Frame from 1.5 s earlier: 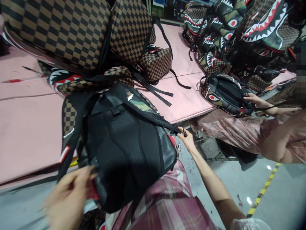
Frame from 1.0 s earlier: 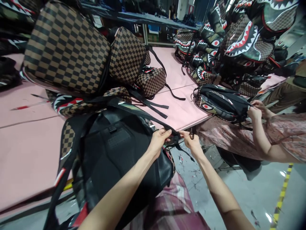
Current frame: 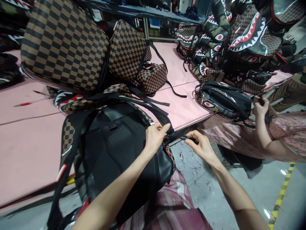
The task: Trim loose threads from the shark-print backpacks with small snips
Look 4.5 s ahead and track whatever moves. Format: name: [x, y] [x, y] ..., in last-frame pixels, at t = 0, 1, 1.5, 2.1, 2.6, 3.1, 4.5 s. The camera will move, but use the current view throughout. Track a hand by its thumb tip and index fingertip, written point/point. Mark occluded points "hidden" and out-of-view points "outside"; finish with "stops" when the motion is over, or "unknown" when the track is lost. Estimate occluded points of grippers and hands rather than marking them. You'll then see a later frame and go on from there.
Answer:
checkered shark-print backpack: [122, 157] [126, 156] [125, 156] [124, 155] [124, 155] [123, 159] [112, 164]
small black thread snips: [190, 139] [183, 137] [184, 142] [182, 142] [183, 138] [183, 139] [164, 160]
left hand: [169, 124]/[162, 133] [171, 136]/[171, 139] [174, 134]/[172, 137] [175, 134]/[173, 137] [174, 135]/[172, 138] [172, 160]/[175, 151] [11, 206]/[36, 200]
right hand: [186, 141]/[187, 137] [175, 141]/[178, 144] [181, 143]/[181, 140] [178, 141]/[178, 141] [179, 141]/[180, 141] [176, 139]/[178, 141] [157, 167]/[160, 161]

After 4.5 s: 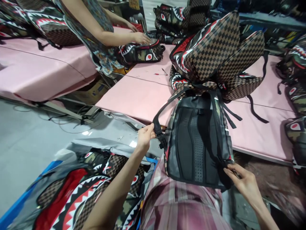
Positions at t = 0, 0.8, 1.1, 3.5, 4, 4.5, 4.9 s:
checkered shark-print backpack: [197, 141] [198, 143] [198, 141] [195, 151] [154, 121] [117, 94] [135, 85]
small black thread snips: [234, 171] [240, 143] [175, 128] [234, 139] [218, 126] [212, 127] [223, 133]
left hand: [158, 126]/[158, 130] [161, 120]/[159, 127] [164, 121]/[164, 129] [172, 133]/[173, 136] unknown
right hand: [225, 171]/[226, 168] [231, 143]/[233, 135] [169, 130]/[168, 129] [224, 138]/[226, 135] [211, 128]/[209, 121] [208, 126]/[206, 126] [222, 130]/[220, 132]

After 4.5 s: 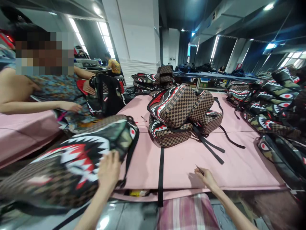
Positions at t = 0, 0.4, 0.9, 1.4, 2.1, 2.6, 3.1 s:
checkered shark-print backpack: [79, 163] [108, 142] stops
checkered shark-print backpack: [173, 105] [173, 105] [178, 117] [207, 221] [210, 221] [208, 217] [205, 211]
small black thread snips: [200, 171] [214, 171] [219, 168] [251, 198] [243, 209] [244, 227] hidden
left hand: [115, 163]/[114, 156] [163, 122]/[155, 114] [175, 128]/[171, 126] outside outside [232, 197]/[217, 195] [220, 193]/[216, 203]
right hand: [197, 171]/[195, 171] [212, 169]/[212, 171] [214, 168]/[213, 169] [253, 191]/[249, 193] [238, 213]/[234, 200] [243, 222]/[239, 218] outside

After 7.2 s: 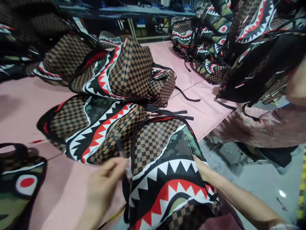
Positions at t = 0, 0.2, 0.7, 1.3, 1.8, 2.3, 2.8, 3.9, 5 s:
checkered shark-print backpack: [167, 176] [179, 176] [177, 169] [174, 167] stops
clear pen with black cap: [122, 157] [179, 173] [217, 149] [210, 149] [209, 149] [209, 148] [210, 149] [210, 145] [213, 153]
left hand: [136, 163]/[133, 170] [182, 169]/[178, 179] [199, 151]/[189, 152] [194, 154]/[191, 159] [195, 154]/[191, 159] [195, 155]/[192, 160] [195, 154]/[191, 160] [194, 154]/[191, 160] [195, 154]/[194, 158]
right hand: [188, 154]/[180, 163] [201, 166]/[194, 159] [207, 142]/[203, 142] [198, 143]/[197, 141] [198, 142]/[197, 141] [198, 141]/[197, 141] [199, 141]/[197, 141] [198, 139]/[197, 142] [201, 144]/[201, 143]

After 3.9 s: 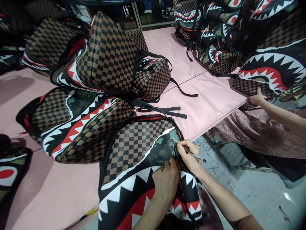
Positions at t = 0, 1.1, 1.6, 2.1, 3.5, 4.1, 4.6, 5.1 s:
clear pen with black cap: [192, 153] [193, 165] [186, 171] [185, 172] [189, 175] [187, 175] stops
left hand: [174, 161]/[171, 167] [174, 162]/[172, 167] [170, 166]/[172, 171] [169, 168]/[171, 172] [172, 170]/[174, 175] stops
right hand: [179, 145]/[178, 147] [180, 151]/[180, 150] [179, 154]/[177, 155] [178, 154]/[176, 155] [181, 156]/[180, 157] stops

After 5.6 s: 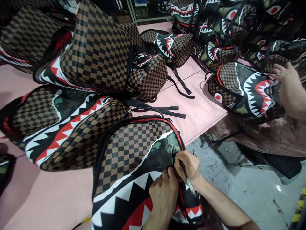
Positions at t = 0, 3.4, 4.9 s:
checkered shark-print backpack: [142, 180] [142, 171] outside
left hand: [168, 172]/[170, 176] [91, 161]/[97, 148] [58, 179]/[65, 169]
right hand: [179, 158]/[177, 160] [175, 118]/[173, 114] [179, 164]/[178, 152]

